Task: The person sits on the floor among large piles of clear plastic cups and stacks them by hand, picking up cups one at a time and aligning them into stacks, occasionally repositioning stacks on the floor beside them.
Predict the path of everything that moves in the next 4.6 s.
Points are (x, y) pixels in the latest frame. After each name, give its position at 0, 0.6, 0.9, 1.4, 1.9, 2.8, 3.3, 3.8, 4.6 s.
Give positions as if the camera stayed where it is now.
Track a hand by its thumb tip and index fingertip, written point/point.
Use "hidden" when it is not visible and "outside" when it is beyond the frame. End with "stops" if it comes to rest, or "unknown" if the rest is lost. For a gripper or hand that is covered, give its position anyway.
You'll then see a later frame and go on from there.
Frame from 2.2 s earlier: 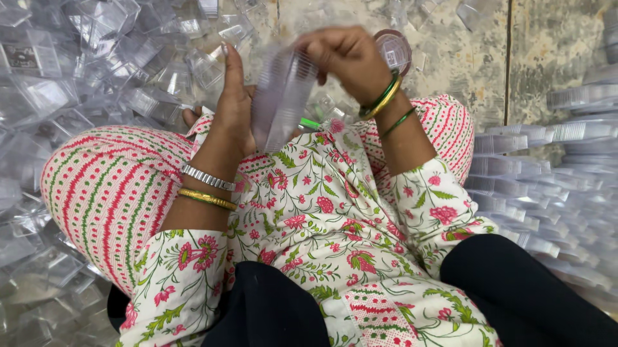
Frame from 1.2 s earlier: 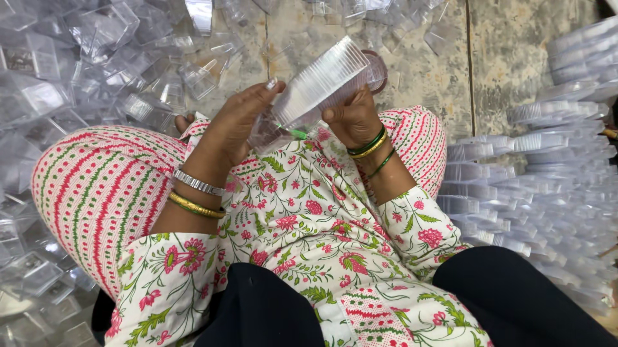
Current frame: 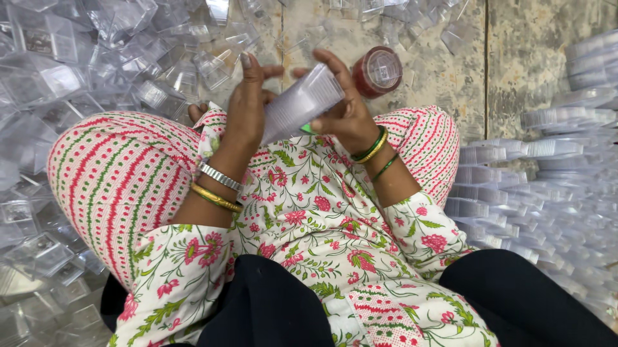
stack of clear plastic cups: (301, 103) (305, 104) (303, 95) (309, 96) (510, 72) hidden hidden hidden hidden
left hand: (244, 60)/(284, 72) (220, 53)/(282, 74) (224, 57)/(291, 77) (229, 66)/(291, 84) (118, 12)/(169, 15) outside outside outside outside/(190, 3)
right hand: (311, 124)/(323, 53) (328, 125)/(336, 62) (327, 115)/(336, 45) (313, 108)/(349, 50) (512, 69)/(554, 59) (324, 117)/(329, 91) (197, 103)/(180, 69) (299, 91)/(291, 56) (296, 86)/(294, 80)

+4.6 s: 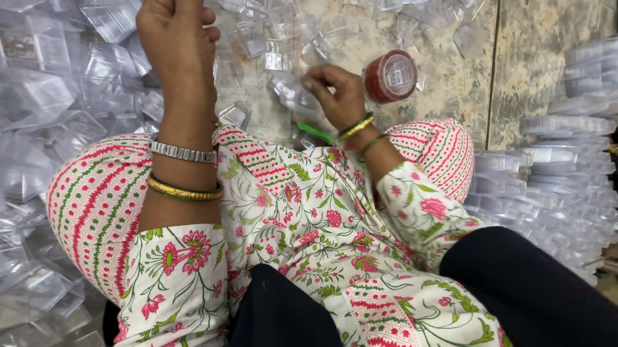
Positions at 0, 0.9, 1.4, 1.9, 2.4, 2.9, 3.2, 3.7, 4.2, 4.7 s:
stack of clear plastic cups: (292, 93) (293, 86) (289, 77) (290, 62) (296, 48) (203, 23) (195, 12) (199, 18) (189, 14) (209, 34)
left hand: outside (275, 66)/(282, 62) (298, 105)/(309, 37) (298, 93)/(304, 39) (304, 55)/(298, 27) outside outside outside outside outside/(189, 0)
right hand: (306, 88)/(304, 81) (302, 84)/(303, 70) (303, 80)/(313, 59) (322, 71)/(317, 60) (311, 63)/(304, 59) (282, 76)/(276, 65) (254, 90)/(252, 85) (268, 72)/(269, 59) (262, 99)/(258, 88) (269, 90)/(266, 78)

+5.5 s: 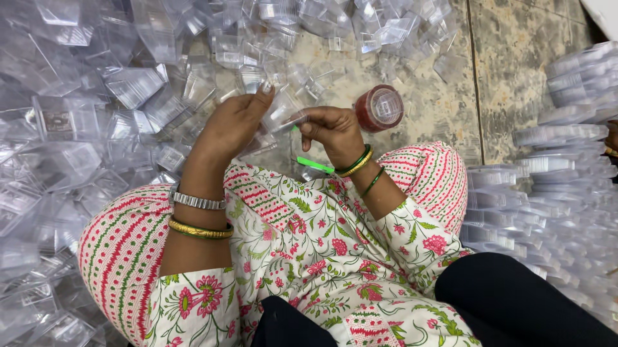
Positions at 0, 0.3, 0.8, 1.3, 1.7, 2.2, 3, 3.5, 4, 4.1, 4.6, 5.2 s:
stack of clear plastic cups: (263, 127) (259, 140) (212, 95) (210, 92) (211, 88) (206, 94) (231, 106) (225, 105) (227, 105) (229, 104) (232, 101) (253, 135)
clear plastic cup: hidden hidden (258, 106) (260, 111) (253, 108) (265, 92) hidden hidden hidden hidden hidden hidden
clear plastic cup: hidden hidden hidden hidden hidden hidden (287, 120) (287, 120) (287, 120) (287, 120) (287, 120) (305, 96)
left hand: (271, 88)/(268, 117) (255, 94)/(257, 109) (165, 52)/(193, 71) (169, 50)/(183, 64) (168, 50)/(182, 60) (166, 50)/(190, 67) (218, 58)/(232, 71) (205, 60)/(219, 70) (209, 58)/(218, 67) (210, 57)/(218, 68) (214, 56)/(217, 74) (260, 94)/(260, 107)
right hand: (302, 130)/(296, 119) (281, 132)/(273, 121) (287, 114)/(275, 95) (272, 109)/(274, 96) (254, 102)/(257, 98) (283, 109)/(283, 96) (323, 113)/(318, 94) (321, 94)/(322, 98) (326, 109)/(321, 92) (332, 103)/(327, 94) (304, 116)/(303, 108) (315, 116)/(314, 108)

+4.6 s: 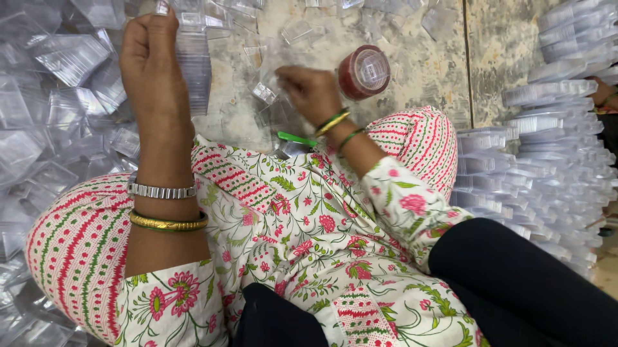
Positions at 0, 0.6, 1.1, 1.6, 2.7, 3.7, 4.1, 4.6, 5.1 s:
stack of clear plastic cups: (193, 69) (224, 109) (236, 118) (175, 65) (176, 62) (183, 64) (190, 65) (225, 95) (234, 118)
clear plastic cup: (266, 92) (280, 60) hidden hidden hidden hidden hidden hidden hidden
clear plastic cup: hidden hidden hidden hidden (249, 81) (249, 81) (248, 83) (270, 62) hidden
left hand: (163, 14)/(170, 37) (225, 60)/(228, 76) (246, 63)/(253, 78) (114, 17)/(133, 11) (116, 9)/(138, 7) (132, 11)/(153, 16) (147, 14)/(161, 18) (203, 33)/(221, 56) (238, 60)/(248, 63)
right hand: (281, 84)/(280, 75) (294, 83)/(292, 74) (274, 111)/(262, 95) (232, 40)/outside (303, 74)/(302, 65) (277, 59)/(278, 52) (258, 66)/(257, 59) (280, 84)/(281, 71) (279, 97)/(265, 90)

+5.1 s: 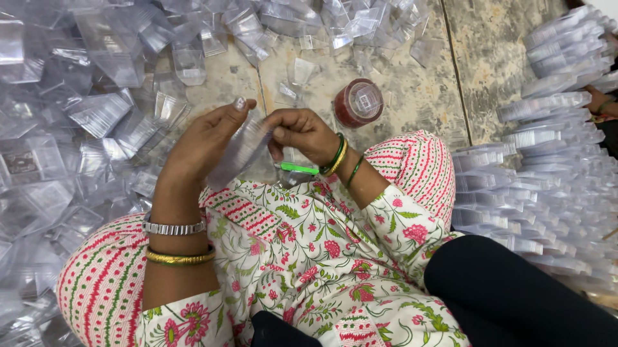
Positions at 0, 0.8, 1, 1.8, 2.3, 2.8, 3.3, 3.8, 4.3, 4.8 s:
stack of clear plastic cups: (238, 154) (174, 103) (183, 105) (193, 99) (204, 106) (239, 121) (246, 118) (241, 124) (246, 144) (259, 169)
clear plastic cup: (223, 133) (223, 133) (223, 133) (223, 133) (230, 106) (241, 62) hidden hidden hidden hidden
left hand: (240, 104)/(250, 104) (118, 76)/(133, 57) (126, 75)/(142, 56) (146, 68)/(165, 59) (136, 68)/(168, 61) (184, 76)/(225, 92) (194, 70)/(242, 84) (196, 80)/(229, 99) (208, 100)/(248, 116) (238, 131)/(247, 154)
right hand: (278, 132)/(266, 127) (265, 80)/(259, 74) (230, 118)/(219, 106) (253, 131)/(252, 127) (223, 160)/(229, 157) (281, 64)/(269, 59) (291, 81)/(276, 66) (340, 100)/(339, 103) (307, 115)/(311, 116) (307, 125)/(297, 123)

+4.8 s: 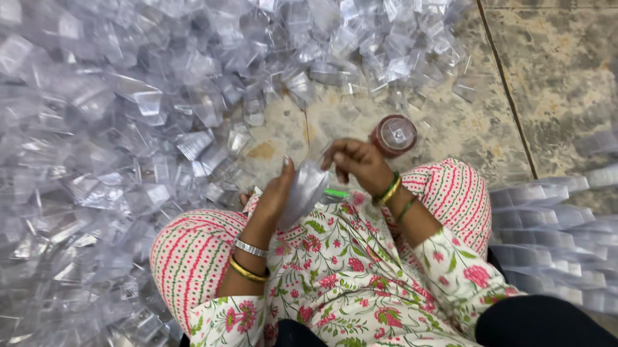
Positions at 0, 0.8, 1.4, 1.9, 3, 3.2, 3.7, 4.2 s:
stack of clear plastic cups: (303, 193) (319, 187) (324, 181) (333, 172) (435, 107) (433, 107) (320, 174) (317, 185)
left hand: (286, 159)/(296, 181) (270, 159)/(300, 167) (291, 167)/(313, 169) (289, 167)/(299, 165) (271, 168)/(292, 171) (269, 169)/(289, 168) (277, 172)/(279, 158) (278, 166)/(307, 175)
right hand: (341, 154)/(333, 153) (328, 209)/(325, 150) (335, 202)/(322, 164) (341, 197)/(330, 161) (414, 121)/(471, 92) (406, 122)/(468, 94) (315, 196)/(335, 145) (320, 214)/(323, 157)

